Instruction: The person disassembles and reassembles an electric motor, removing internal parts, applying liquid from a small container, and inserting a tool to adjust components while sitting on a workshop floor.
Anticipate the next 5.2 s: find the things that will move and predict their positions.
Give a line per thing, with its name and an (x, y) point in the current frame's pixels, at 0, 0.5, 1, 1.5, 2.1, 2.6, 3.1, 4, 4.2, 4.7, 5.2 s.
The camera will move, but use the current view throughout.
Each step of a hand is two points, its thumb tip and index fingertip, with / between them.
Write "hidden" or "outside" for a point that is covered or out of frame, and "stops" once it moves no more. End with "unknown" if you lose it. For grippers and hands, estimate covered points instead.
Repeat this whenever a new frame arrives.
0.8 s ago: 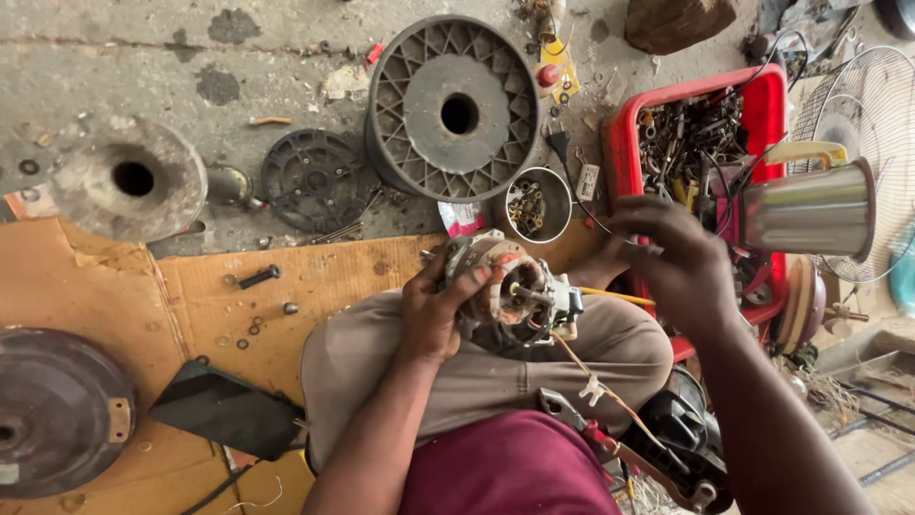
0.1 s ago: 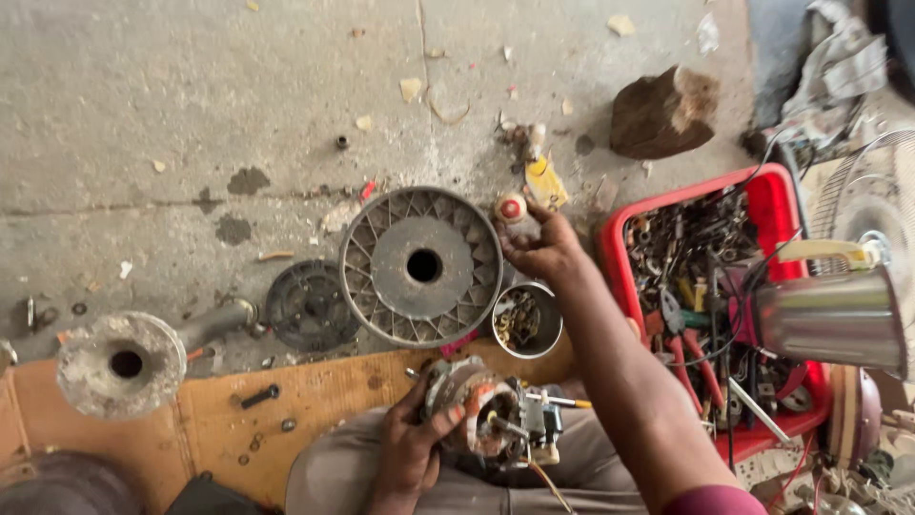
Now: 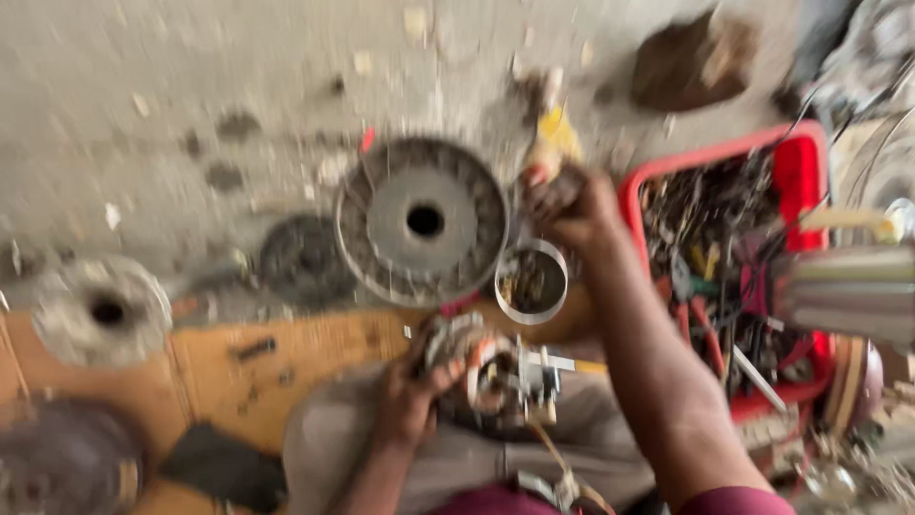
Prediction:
electric motor with copper windings: (479, 372) (455, 374) (445, 378) (439, 384) (436, 385) (434, 385) (440, 381) (438, 382) (438, 385) (438, 383) (461, 395)
grimy oil bottle with red cap: (552, 189) (575, 313) (515, 339) (487, 349) (481, 357) (499, 359) (511, 370) (513, 369) (507, 361) (555, 342) (560, 298)
left hand: (451, 369)/(451, 324) (441, 360)/(440, 330) (434, 370)/(430, 334) (435, 378)/(432, 343) (434, 382)/(432, 346) (431, 382)/(431, 345) (436, 375)/(431, 339) (436, 375)/(433, 341) (435, 381)/(435, 344) (435, 376)/(433, 344) (439, 386)/(444, 343)
right hand: (571, 156)/(539, 168) (594, 324)/(588, 281) (524, 354)/(539, 308) (497, 368)/(510, 324) (494, 376)/(500, 322) (515, 377)/(525, 326) (524, 386)/(539, 335) (525, 385)/(542, 323) (525, 378)/(532, 327) (575, 348)/(579, 308) (594, 288)/(553, 283)

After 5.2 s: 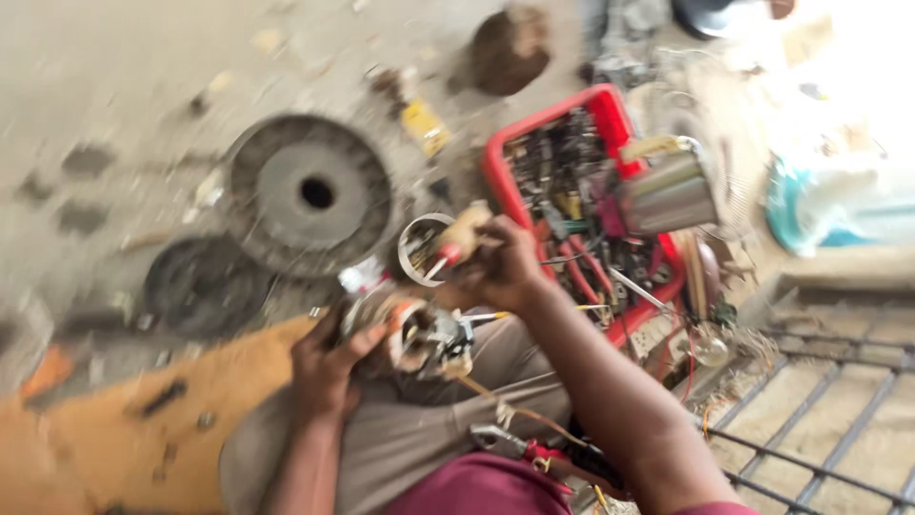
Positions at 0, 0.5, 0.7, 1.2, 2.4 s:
electric motor with copper windings: (400, 338) (502, 324) (591, 307) (573, 338) (458, 329)
grimy oil bottle with red cap: (463, 236) (567, 235) (645, 250) (619, 294) (592, 351)
left hand: (377, 331)/(372, 299) (486, 322)/(465, 273) (594, 331)/(569, 266) (570, 352)/(538, 283) (429, 323)/(427, 291)
right hand: (489, 222)/(456, 230) (597, 225)/(549, 220) (674, 248)/(617, 241) (650, 297)/(604, 285) (591, 380)/(599, 324)

